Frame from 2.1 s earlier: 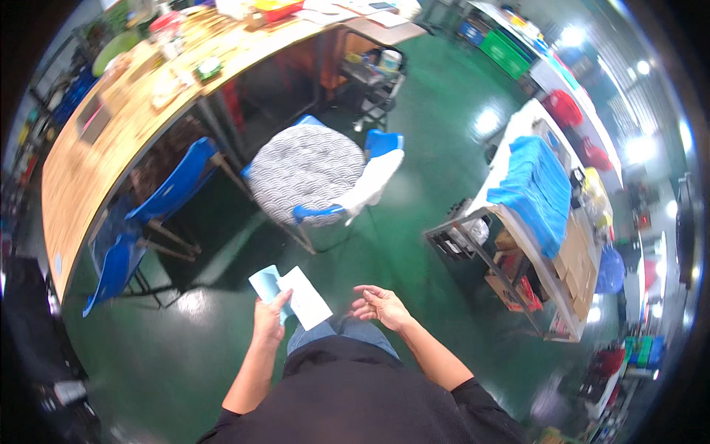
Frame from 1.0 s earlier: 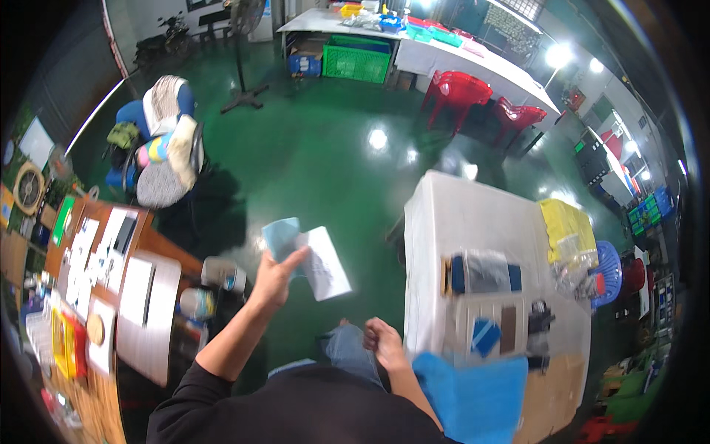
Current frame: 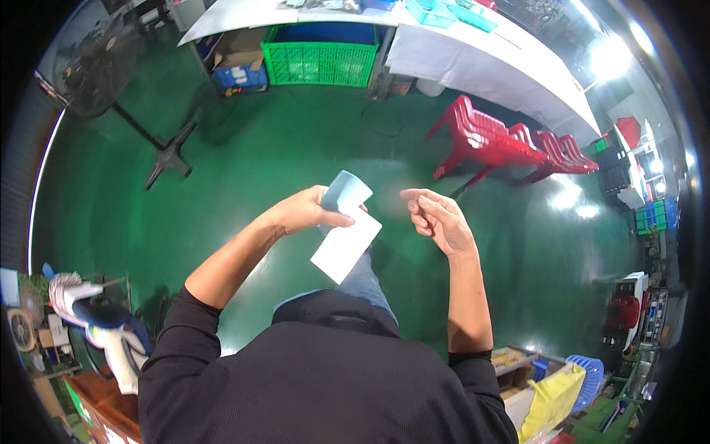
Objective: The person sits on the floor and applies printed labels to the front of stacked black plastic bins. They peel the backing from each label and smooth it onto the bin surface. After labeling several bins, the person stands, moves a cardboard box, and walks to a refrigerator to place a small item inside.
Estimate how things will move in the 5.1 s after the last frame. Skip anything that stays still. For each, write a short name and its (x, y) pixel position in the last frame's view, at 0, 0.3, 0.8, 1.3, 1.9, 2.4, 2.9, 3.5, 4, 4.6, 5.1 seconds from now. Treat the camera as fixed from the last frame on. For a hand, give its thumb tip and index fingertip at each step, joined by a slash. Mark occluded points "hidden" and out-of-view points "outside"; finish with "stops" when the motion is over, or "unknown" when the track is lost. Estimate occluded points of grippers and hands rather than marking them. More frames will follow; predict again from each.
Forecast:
blue and white paper slips: (346, 225) (364, 96) (329, 33) (320, 20) (200, 62) (125, 134) (80, 258) (47, 201) (78, 95) (133, 31) outside
left hand: (352, 226)/(362, 209) (367, 93)/(370, 91) (329, 30)/(328, 32) (317, 16)/(314, 21) (198, 61)/(197, 65) (121, 134)/(121, 143) (77, 258)/(79, 265) (45, 201)/(46, 205) (77, 93)/(79, 92) (133, 28)/(134, 29) outside
right hand: (421, 202)/(406, 194) (378, 61)/(370, 64) (359, 71)/(356, 77) (390, 85)/(389, 88) (259, 75)/(264, 79) (169, 127)/(179, 116) (140, 200)/(143, 199) (72, 173)/(77, 174) (128, 135)/(130, 138) (158, 32)/(160, 35) (217, 7)/(217, 10)

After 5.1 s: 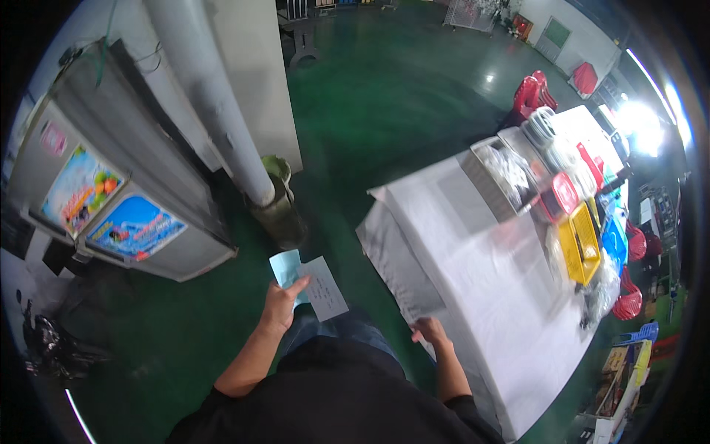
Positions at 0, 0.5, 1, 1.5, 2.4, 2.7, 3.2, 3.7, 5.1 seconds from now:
blue and white paper slips: (309, 281) (352, 58) (357, 28) (287, 24) (248, 7) (252, 6) (244, 10) (269, 15) hidden
gray-framed sliding glass cabinet door: hidden hidden (237, 4) (237, 4) (231, 15) (240, 9) (248, 2) (252, 13) (252, 13)
left hand: (306, 276)/(304, 266) (351, 54)/(350, 57) (357, 25)/(356, 27) (285, 21)/(283, 25) (248, 5)/(245, 6) (252, 4)/(250, 5) (244, 9)/(241, 10) (267, 14)/(264, 18) (238, 34)/(225, 36)
right hand: (411, 322)/(413, 326) (392, 203)/(394, 207) (412, 96)/(414, 102) (311, 10)/(309, 12) outside outside outside (245, 12)/(243, 15) (224, 45)/(221, 48)

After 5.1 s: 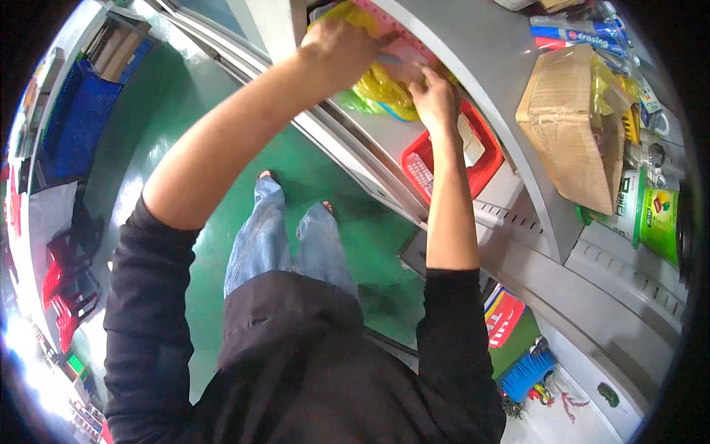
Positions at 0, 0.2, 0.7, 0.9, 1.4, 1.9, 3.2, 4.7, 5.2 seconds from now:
blue and white paper slips: hidden hidden hidden hidden hidden hidden (193, 215) (199, 260) (223, 268)
gray-framed sliding glass cabinet door: (227, 22) (227, 22) (227, 22) (227, 22) (227, 22) (227, 22) (227, 22) (364, 24) (450, 77)
pink plastic basket: (399, 39) (407, 37) (404, 35) (404, 29) (391, 23) (390, 38) (374, 45) stops
clear plastic bag: hidden hidden hidden hidden hidden hidden (230, 238) (209, 218) (246, 233)
left hand: (348, 54)/(399, 38) (342, 55)/(379, 36) (347, 48)/(384, 21) (345, 48)/(393, 28) (351, 55)/(390, 35) (358, 90)/(366, 77) (190, 220)/(203, 171) (203, 269)/(204, 238) (224, 269)/(226, 251)
right hand: (416, 76)/(419, 63) (413, 79)/(409, 65) (408, 71)/(409, 67) (415, 67)/(416, 62) (435, 70)/(435, 70) (443, 93)/(434, 106) (186, 168)/(200, 163) (447, 148)/(449, 142) (500, 230)/(502, 223)

